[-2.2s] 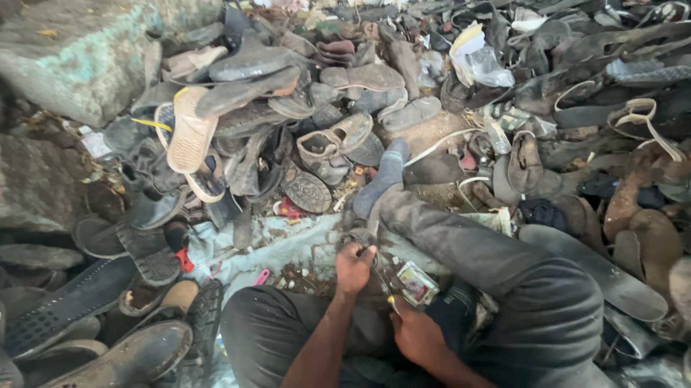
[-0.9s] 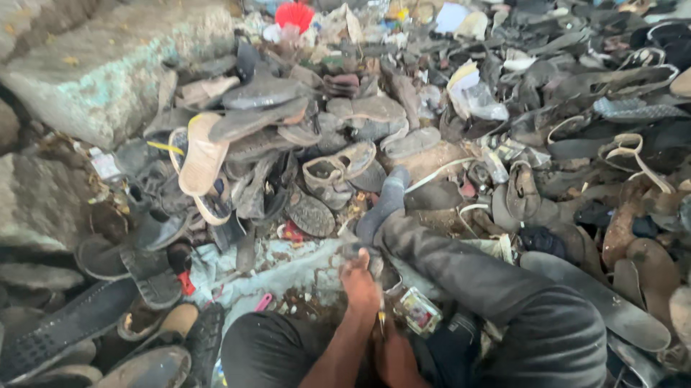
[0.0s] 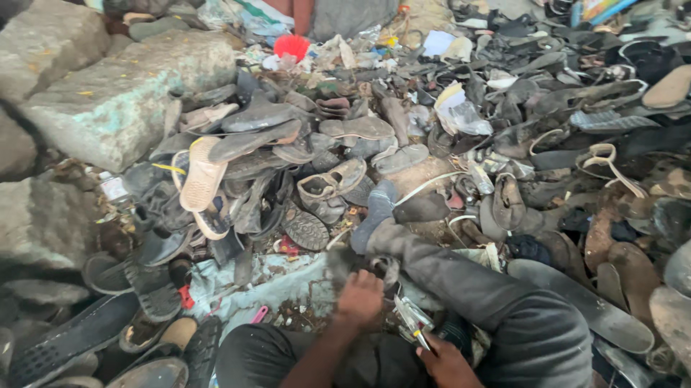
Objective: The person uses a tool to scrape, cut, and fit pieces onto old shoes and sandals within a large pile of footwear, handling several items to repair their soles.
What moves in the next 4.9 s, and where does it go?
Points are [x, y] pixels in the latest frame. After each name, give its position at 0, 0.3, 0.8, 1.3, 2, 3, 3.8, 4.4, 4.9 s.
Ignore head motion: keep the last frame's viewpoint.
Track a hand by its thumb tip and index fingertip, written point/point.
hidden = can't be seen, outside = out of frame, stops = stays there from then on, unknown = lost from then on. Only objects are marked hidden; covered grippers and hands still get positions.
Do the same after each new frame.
knife with yellow handle: [412, 325] [417, 326] [403, 312] [376, 304] [366, 303] [368, 323] [376, 296] [370, 318] [365, 335]
dusty black shoe: [362, 267] [338, 288] [339, 281] [336, 282] [335, 278] [338, 274] [347, 265] [348, 270] [353, 273]
left hand: [376, 293]/[375, 285] [373, 276]/[368, 274] [365, 269]/[359, 270] [361, 270]/[356, 269] [353, 270]/[346, 281] [348, 261]/[346, 271] [360, 295]/[348, 281] [361, 289]/[352, 285] [364, 290]/[361, 288]
right hand: [417, 345]/[414, 319] [417, 347]/[414, 326] [403, 327]/[404, 311] [367, 304]/[370, 285] [364, 308]/[364, 295] [369, 331]/[366, 314] [370, 300]/[364, 284] [367, 321]/[369, 313] [359, 344]/[363, 342]

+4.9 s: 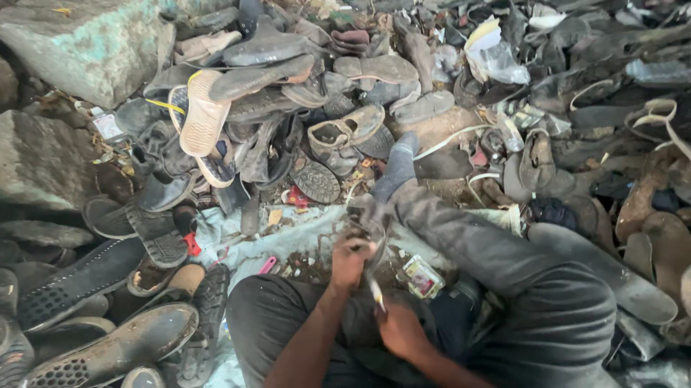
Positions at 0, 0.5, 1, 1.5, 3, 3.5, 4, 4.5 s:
knife with yellow handle: [376, 291] [370, 288] [379, 244] [384, 247] [411, 274] [387, 267] [387, 269] [395, 262]
dusty black shoe: [365, 228] [373, 241] [351, 236] [351, 240] [348, 239] [343, 229] [365, 156] hidden
left hand: [376, 247]/[373, 244] [365, 239]/[367, 231] [347, 243]/[341, 246] [348, 244]/[338, 245] [337, 229]/[325, 231] [343, 237]/[333, 234] [390, 181]/[376, 176] [375, 205]/[359, 204]
right hand: [369, 299]/[373, 297] [367, 317]/[370, 303] [379, 260]/[379, 242] [368, 262]/[364, 254] [397, 286]/[395, 273] [390, 282]/[385, 258] [389, 285]/[387, 267] [397, 274]/[392, 250]

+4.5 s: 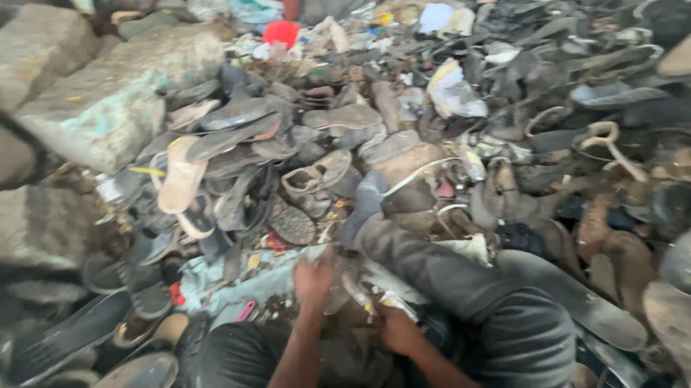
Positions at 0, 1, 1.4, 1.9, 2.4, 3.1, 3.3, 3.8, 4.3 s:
knife with yellow handle: [362, 299] [354, 287] [355, 285] [369, 279] [354, 289] [335, 276] [339, 279] [341, 283] [340, 295]
worn grey-black shoe: [238, 199] [238, 199] [247, 204] [317, 277] [329, 268] stops
left hand: [342, 244]/[329, 244] [236, 247]/[215, 241] [237, 216]/[221, 212] [300, 283]/[283, 281] [337, 286]/[335, 280] [334, 276]/[327, 279] stops
right hand: [363, 311]/[359, 287] [358, 306]/[361, 283] [356, 300]/[359, 281] [366, 293]/[373, 273] [355, 313]/[361, 287] [344, 297]/[340, 272] [349, 302]/[344, 272] [350, 306]/[347, 275] [333, 299]/[334, 292]

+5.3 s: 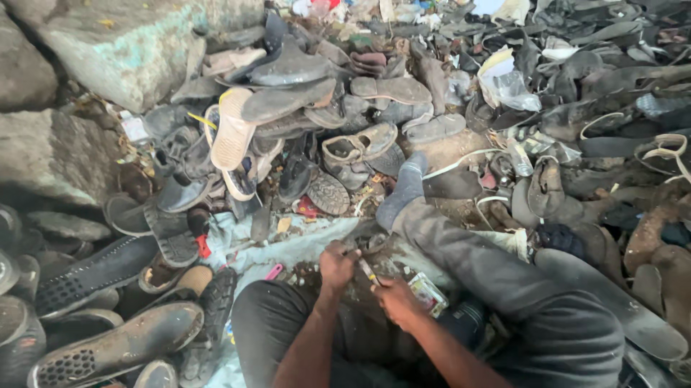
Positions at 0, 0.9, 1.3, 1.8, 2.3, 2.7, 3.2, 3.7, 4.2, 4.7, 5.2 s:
knife with yellow handle: [369, 274] [361, 308] [369, 316] [408, 290] [385, 283] [386, 287] [391, 298] [387, 307] [385, 305] [394, 304] [411, 292]
worn grey-black shoe: [364, 240] [359, 242] [359, 244] [365, 244] [367, 246] [371, 249] [376, 252] [379, 253] [380, 252] [388, 250] [356, 247]
left hand: [361, 249]/[351, 251] [352, 247]/[348, 252] [361, 258]/[353, 250] [377, 260]/[372, 258] [376, 261]/[365, 264] [378, 263]/[370, 270] [382, 261]/[382, 259] [380, 255]/[378, 256] [380, 250]/[381, 253] [377, 274]/[382, 267] [392, 255]/[386, 254]
right hand: [363, 286]/[363, 294] [354, 310]/[349, 294] [362, 323]/[362, 310] [402, 302]/[405, 296] [379, 292]/[377, 288] [382, 307]/[380, 304] [388, 311]/[387, 302] [381, 314]/[380, 312] [372, 297]/[369, 299] [388, 316]/[383, 313] [406, 300]/[410, 286]

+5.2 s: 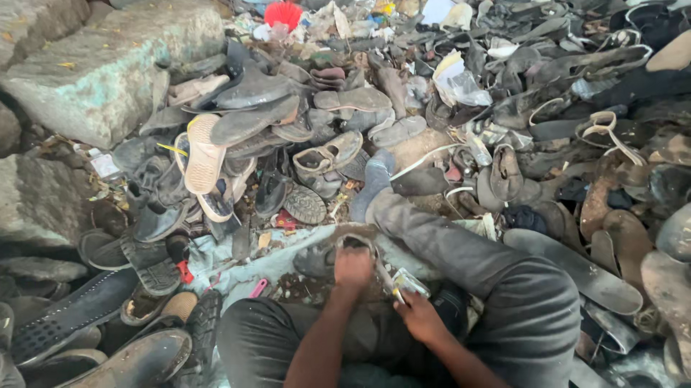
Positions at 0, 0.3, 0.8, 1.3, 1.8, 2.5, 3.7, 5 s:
knife with yellow handle: [392, 287] [385, 269] [372, 266] [362, 273] [363, 277] [372, 274] [358, 279] [384, 276]
worn grey-black shoe: [337, 252] [341, 244] [340, 239] [340, 239] [345, 237] [346, 243] [347, 238] [352, 236]
left hand: [372, 255]/[366, 255] [372, 234]/[362, 239] [361, 236]/[356, 242] [341, 231]/[344, 235] [342, 234]/[340, 228] [355, 260]/[348, 246] [349, 254]/[347, 253] [369, 247]/[363, 249]
right hand: [388, 295]/[391, 281] [382, 282]/[383, 283] [366, 267]/[369, 260] [363, 287]/[363, 265] [363, 288]/[360, 273] [360, 278]/[363, 265] [352, 291]/[354, 284] [378, 281]/[381, 272]

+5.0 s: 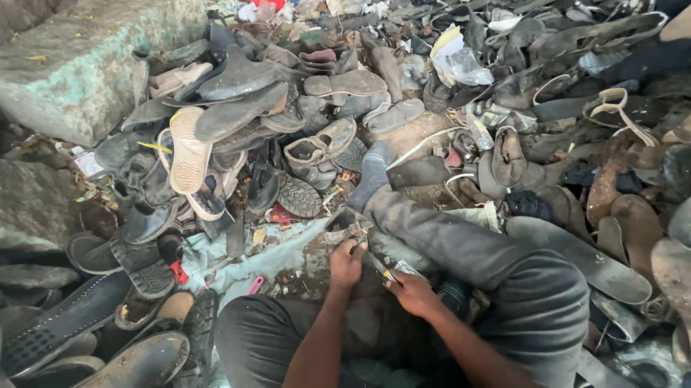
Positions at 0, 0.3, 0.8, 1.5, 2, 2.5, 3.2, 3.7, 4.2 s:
knife with yellow handle: [383, 271] [378, 277] [378, 288] [367, 286] [361, 292] [349, 250] [355, 263] [370, 266] [387, 270]
worn grey-black shoe: [349, 230] [347, 231] [347, 231] [349, 237] [351, 246] [344, 241] [343, 249] [351, 254] [349, 249]
left hand: [366, 240]/[361, 242] [362, 240]/[359, 245] [359, 240]/[358, 248] [350, 231]/[345, 242] [330, 234]/[333, 237] [342, 245]/[327, 254] [338, 261]/[327, 268] [351, 287]/[334, 282] [341, 244]/[325, 243]
right hand: [377, 277]/[380, 266] [373, 283]/[373, 270] [375, 296]/[377, 286] [365, 306]/[367, 299] [360, 312]/[362, 297] [356, 268]/[347, 241] [373, 285]/[365, 272] [384, 299]/[384, 296] [397, 284]/[386, 261]

